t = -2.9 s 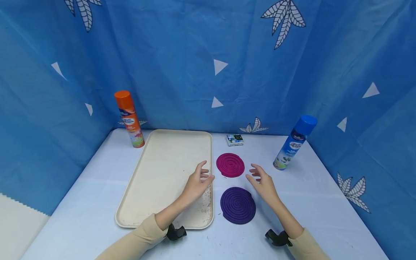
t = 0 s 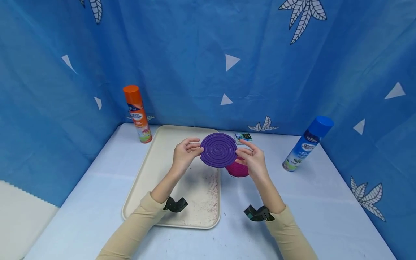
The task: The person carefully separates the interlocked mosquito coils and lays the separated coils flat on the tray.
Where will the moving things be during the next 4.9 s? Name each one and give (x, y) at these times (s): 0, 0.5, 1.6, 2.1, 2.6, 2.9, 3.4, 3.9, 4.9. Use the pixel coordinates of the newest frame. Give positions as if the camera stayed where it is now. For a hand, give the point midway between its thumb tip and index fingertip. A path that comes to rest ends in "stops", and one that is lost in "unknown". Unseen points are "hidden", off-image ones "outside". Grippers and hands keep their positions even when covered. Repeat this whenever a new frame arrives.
purple spiral mosquito coil: (218, 149) (218, 149) (186, 134) (178, 143) (174, 145) stops
purple spiral mosquito coil: (219, 150) (219, 150) (221, 150) (218, 153) (214, 155) (208, 150) (201, 146) stops
left hand: (201, 145) (201, 144) (169, 134) (164, 142) (159, 142) (158, 141) (159, 141) (167, 141) (229, 160)
right hand: (239, 146) (239, 146) (240, 146) (237, 149) (232, 152) (225, 149) (216, 144) (224, 146) (251, 159)

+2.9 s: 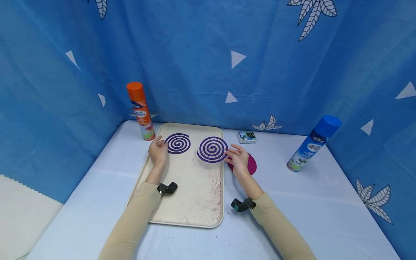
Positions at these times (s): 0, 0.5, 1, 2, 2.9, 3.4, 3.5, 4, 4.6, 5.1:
purple spiral mosquito coil: (213, 149) (205, 144) stops
pink spiral mosquito coil: (247, 163) (247, 163) (247, 163) (250, 167) (241, 165) (232, 168) (233, 169) (232, 169) (228, 163) (192, 163)
pink spiral mosquito coil: (247, 163) (247, 163) (247, 163) (250, 167) (241, 165) (232, 168) (233, 169) (240, 174) (241, 174) (236, 170)
left hand: (162, 139) (163, 139) (170, 139) (232, 159) (213, 151) (205, 153) (205, 153) (203, 150) (197, 148) (169, 153)
right hand: (229, 148) (220, 142) (227, 145) (255, 159) (248, 152) (240, 155) (241, 155) stops

